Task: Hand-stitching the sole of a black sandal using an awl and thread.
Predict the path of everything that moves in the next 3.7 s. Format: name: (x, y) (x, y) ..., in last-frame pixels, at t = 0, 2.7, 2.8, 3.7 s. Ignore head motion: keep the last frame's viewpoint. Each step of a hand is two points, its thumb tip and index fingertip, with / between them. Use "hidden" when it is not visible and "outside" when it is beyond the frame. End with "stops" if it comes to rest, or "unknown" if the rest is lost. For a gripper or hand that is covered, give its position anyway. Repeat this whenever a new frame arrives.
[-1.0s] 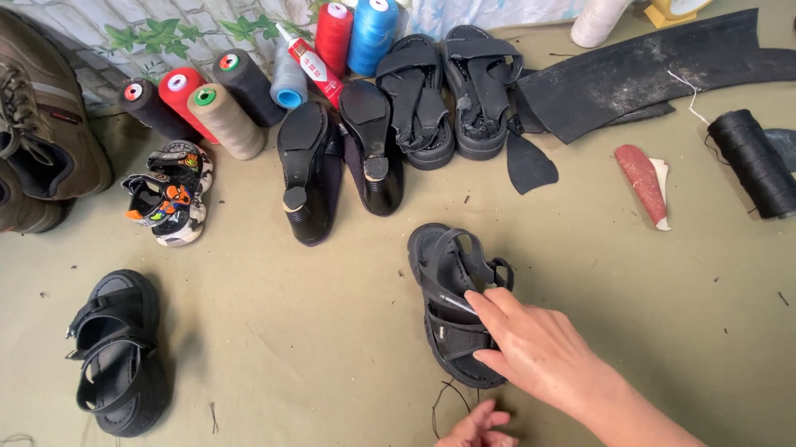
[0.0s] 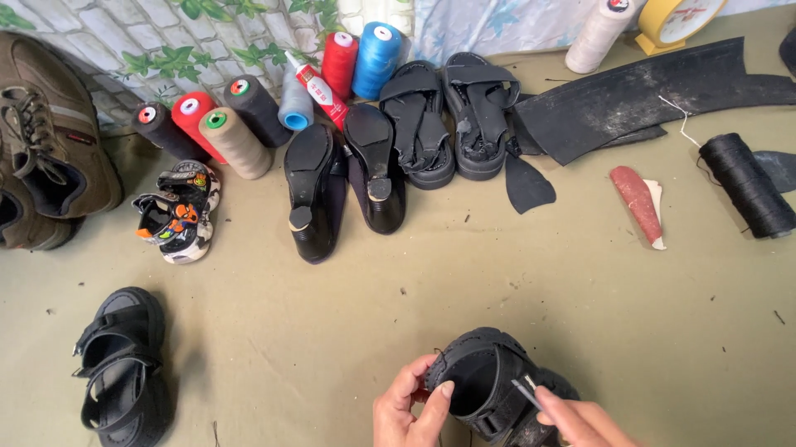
black strap sandal: (495, 387) (519, 396) (512, 399) (506, 315)
black thread strand: hidden (458, 351) (450, 354) (431, 359)
left hand: (448, 386)/(443, 363) (490, 410)/(454, 342) (485, 411)/(443, 344) (504, 404)/(463, 371)

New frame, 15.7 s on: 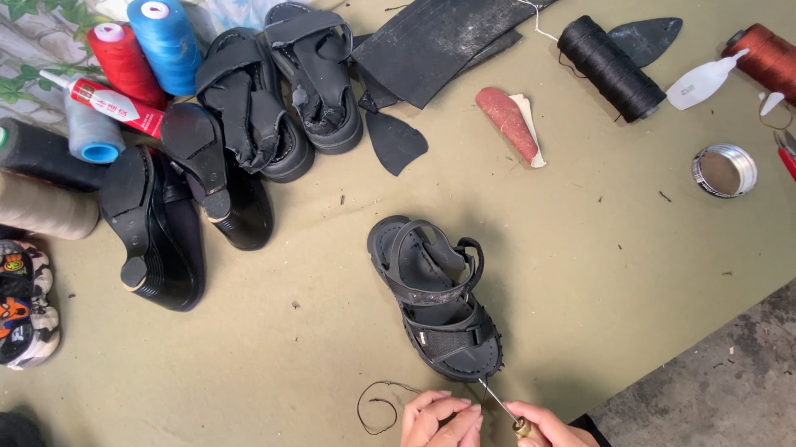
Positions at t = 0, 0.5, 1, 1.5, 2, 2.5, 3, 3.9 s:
brass-handled awl: hidden (512, 417) (511, 413) (511, 420) (514, 424) (508, 420) (502, 419) (495, 428)
black thread strand: (377, 400) (381, 413) (377, 421) (383, 420) (379, 423) (374, 424) (379, 418) (379, 419)
left hand: (479, 408)/(482, 407) (465, 401)/(468, 400) (457, 391)/(462, 388) (470, 398)/(467, 399) (470, 393)/(473, 391) (457, 388)/(462, 387) (467, 405)/(471, 404) (471, 423)/(476, 419)

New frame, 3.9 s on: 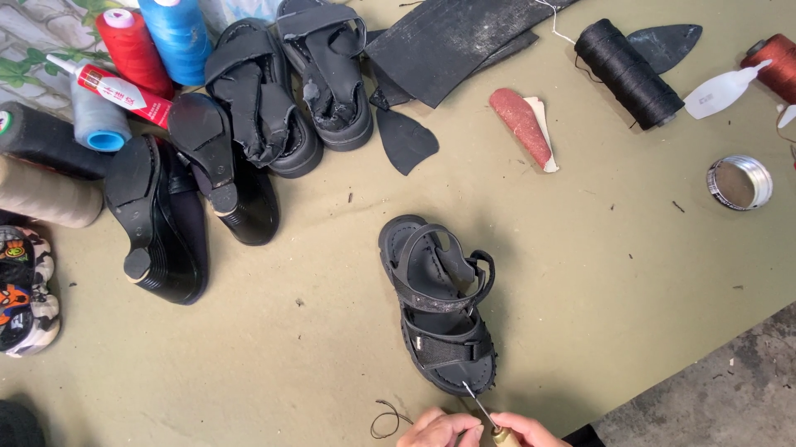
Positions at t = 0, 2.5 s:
left hand: (478, 427)/(484, 423) (443, 398)/(445, 399)

